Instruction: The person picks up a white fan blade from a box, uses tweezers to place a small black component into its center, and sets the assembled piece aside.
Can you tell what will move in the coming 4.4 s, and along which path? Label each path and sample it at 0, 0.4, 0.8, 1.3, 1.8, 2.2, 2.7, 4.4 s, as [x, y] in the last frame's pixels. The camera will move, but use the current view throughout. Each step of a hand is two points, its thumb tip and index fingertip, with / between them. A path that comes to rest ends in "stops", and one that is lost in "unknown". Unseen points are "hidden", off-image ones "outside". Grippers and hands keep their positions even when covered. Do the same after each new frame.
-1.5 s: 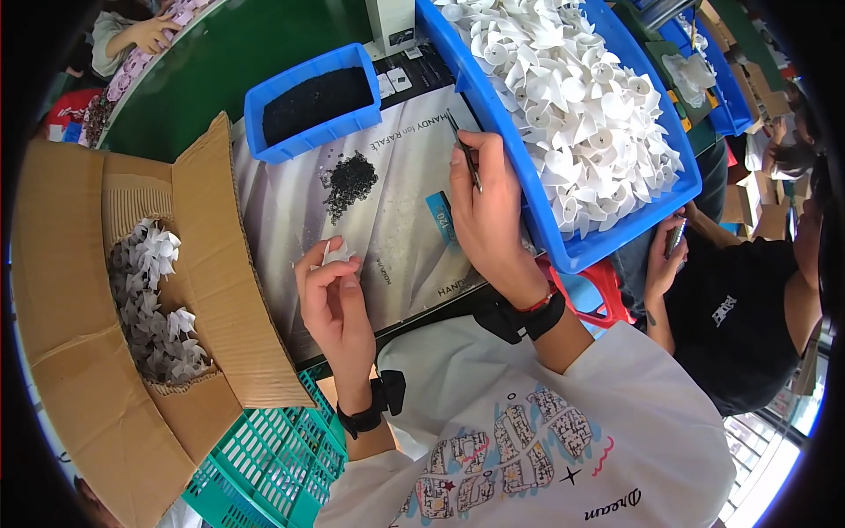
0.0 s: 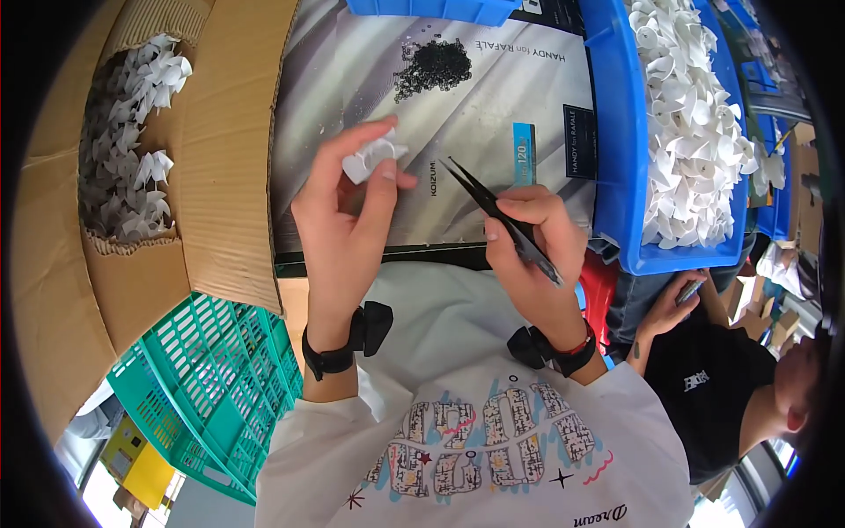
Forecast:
black tweezers: [502, 219] [517, 221] [519, 218] [532, 214] [529, 212] [528, 211] [498, 191] [489, 195]
white fan blade: [374, 157] [393, 169] [403, 157] [402, 150] [406, 154] [407, 154] [418, 147] [415, 149]
small black ring component: hidden hidden hidden [459, 164] [459, 166] [458, 164] [416, 146] hidden
left hand: [385, 166]/[387, 129] [399, 180]/[404, 145] [420, 175]/[427, 132] [415, 180]/[404, 126] [414, 187]/[401, 134] [415, 185]/[400, 131] [430, 178]/[410, 120] [427, 179]/[409, 124]
right hand: [492, 228]/[500, 209] [506, 230]/[517, 208] [512, 228]/[521, 206] [517, 220]/[529, 206] [516, 220]/[526, 204] [514, 217]/[524, 203] [482, 200]/[492, 183] [476, 204]/[484, 188]

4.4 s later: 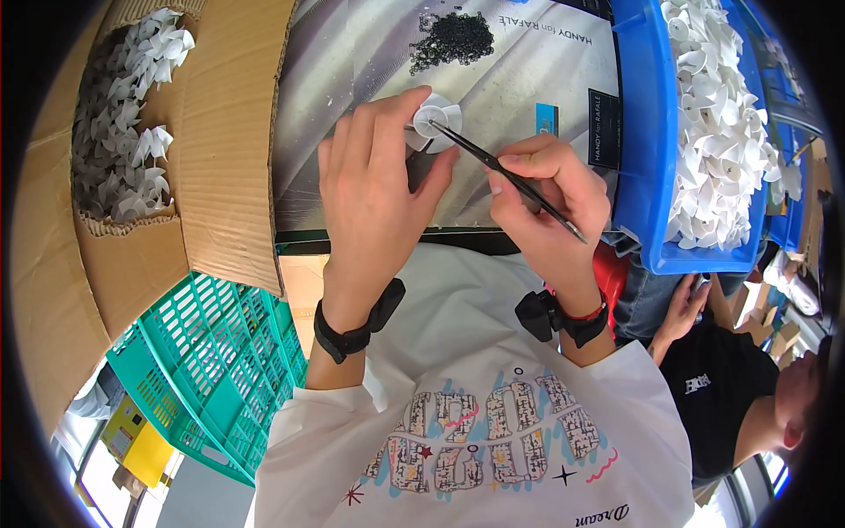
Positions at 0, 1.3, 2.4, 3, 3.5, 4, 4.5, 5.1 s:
black tweezers: [510, 176] [529, 191] [758, 119] [783, 112] hidden [544, 108] [562, 99] [530, 112]
white fan blade: [432, 123] [462, 110] hidden hidden hidden hidden hidden hidden
left hand: [443, 155]/[427, 95] [445, 157]/[382, 84] [421, 155]/[408, 114] [423, 152]/[418, 111] [427, 156]/[425, 124] [430, 154]/[429, 122] unknown
right hand: [494, 185]/[504, 168] [516, 190]/[533, 175] [716, 129]/[740, 99] unknown

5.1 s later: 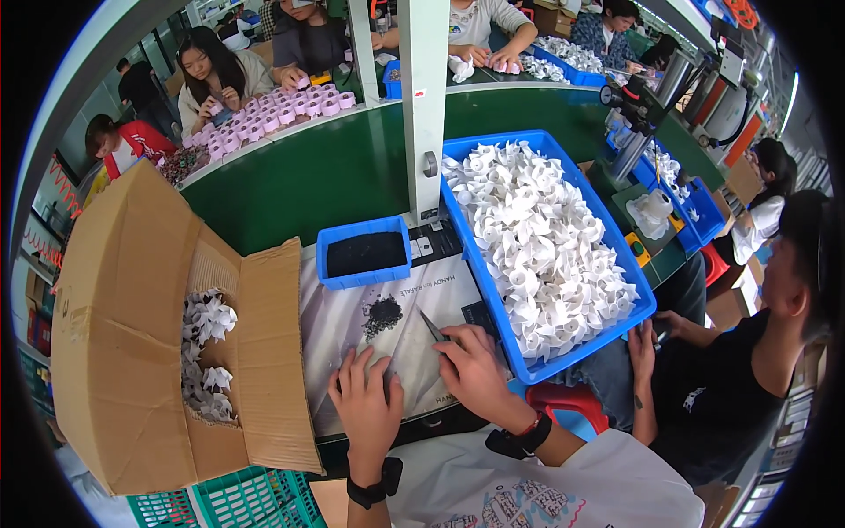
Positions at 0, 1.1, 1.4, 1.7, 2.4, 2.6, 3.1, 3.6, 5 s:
black tweezers: [438, 335] [435, 345] [435, 341] [440, 342] [439, 338] [440, 333] [459, 334] [457, 340] [466, 330]
right hand: [444, 361]/[439, 349] [445, 364]/[437, 345] [448, 365]/[437, 345] [453, 368]/[441, 349] [451, 358]/[443, 352] [452, 354]/[444, 350] [458, 352]/[452, 345] [463, 356]/[454, 346] [479, 347]/[460, 345]

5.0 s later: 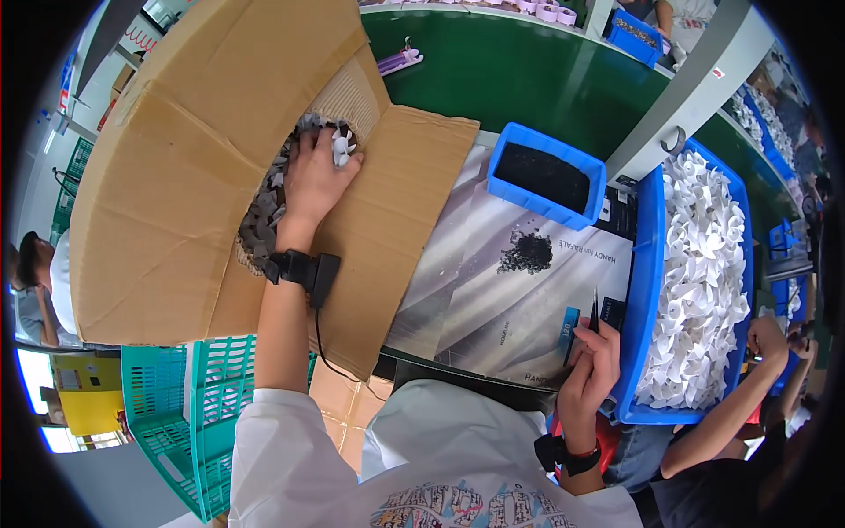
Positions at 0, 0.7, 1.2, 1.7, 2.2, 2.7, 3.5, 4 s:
black tweezers: [593, 321] [565, 341] [599, 349] [582, 350] [579, 338] [577, 352] [575, 354] [548, 323]
white fan blade: hidden hidden [341, 137] [362, 150] [492, 289] [509, 318] [536, 359] [529, 325]
white fan blade: hidden hidden hidden hidden hidden [498, 325] [492, 306] [478, 307]
white fan blade: hidden hidden hidden hidden hidden hidden [471, 315] [448, 323]
left hand: [355, 158]/[332, 133] [364, 160]/[345, 130] [356, 140]/[341, 131] [379, 162]/[363, 131] [495, 317]/[513, 302] [501, 329]/[519, 295] [491, 333]/[487, 281] [450, 343]/[474, 305]
right hand: [592, 344]/[579, 332] [563, 336]/[569, 318] [593, 345]/[592, 328] [578, 347]/[574, 320] [570, 332]/[572, 320] [568, 334]/[574, 320] [554, 359]/[559, 343] [537, 332]/[533, 314]

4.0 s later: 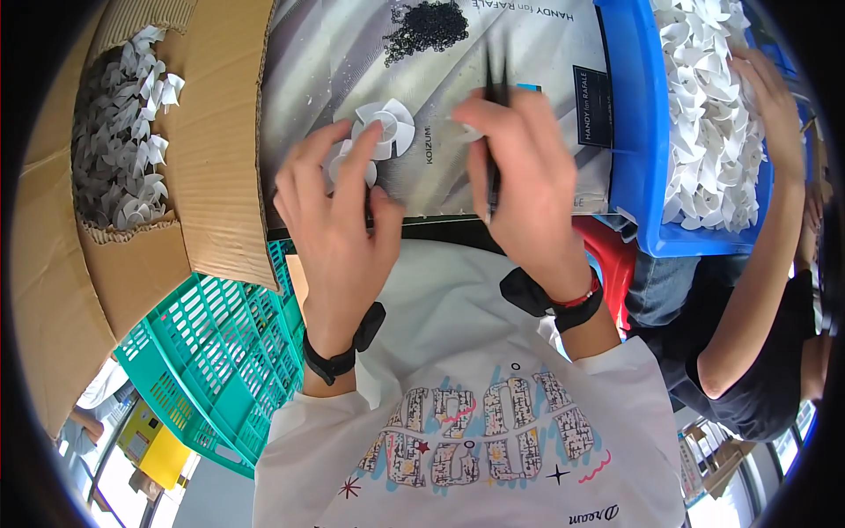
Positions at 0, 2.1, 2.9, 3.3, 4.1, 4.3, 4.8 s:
black tweezers: [496, 119] [531, 95] [531, 159] [532, 158] [530, 162] [530, 162] [546, 158]
white fan blade: [467, 129] [467, 128] [444, 108] stops
white fan blade: [350, 166] [348, 146] hidden hidden hidden hidden hidden
left hand: [367, 192]/[373, 127] [456, 156]/[447, 110] [447, 140]/[426, 96] [447, 142]/[426, 98] [446, 142]/[444, 111] stops
right hand: [487, 137]/[464, 110] [492, 86]/[501, 83] [499, 158]/[510, 142] [501, 160]/[512, 145] [495, 160]/[511, 143] [499, 162]/[513, 146] [516, 155]/[530, 145]

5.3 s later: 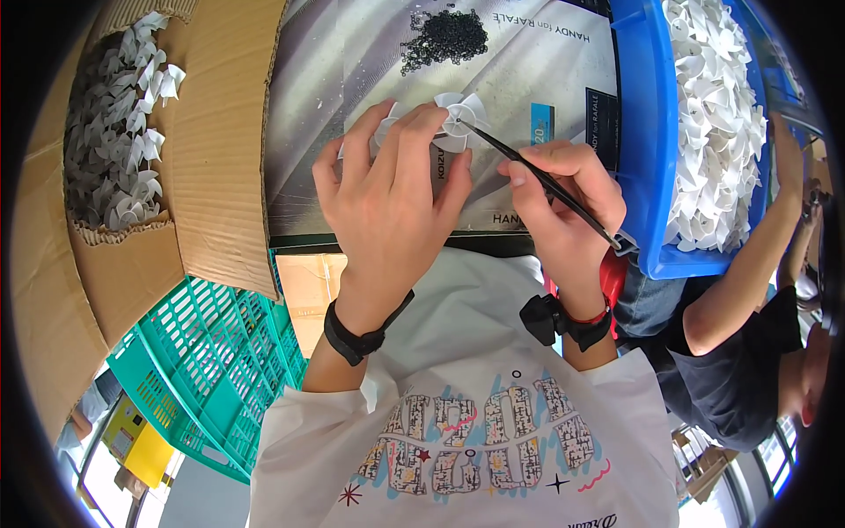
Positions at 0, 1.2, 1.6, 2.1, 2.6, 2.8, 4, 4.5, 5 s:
black tweezers: [543, 178] [537, 177] [535, 182] [759, 271] [542, 116] [542, 114] [538, 111] [536, 160] [532, 169]
white fan blade: [389, 129] [391, 127] [402, 131] [416, 136] [417, 133] [421, 133] [440, 122] [439, 124] hidden
left hand: [452, 150]/[437, 113] [453, 150]/[440, 113] [463, 154]/[443, 107] [438, 161]/[421, 113] [433, 155]/[402, 114] [435, 154]/[403, 116] [459, 147]/[423, 108] [459, 149]/[421, 110] unknown
right hand: [512, 175]/[522, 163] [509, 176]/[519, 162] [504, 171]/[518, 159] [729, 243]/[746, 239] [507, 109]/[514, 99] [508, 103]/[511, 97] [502, 99]/[508, 93] [501, 157]/[509, 143] [498, 166]/[505, 150]

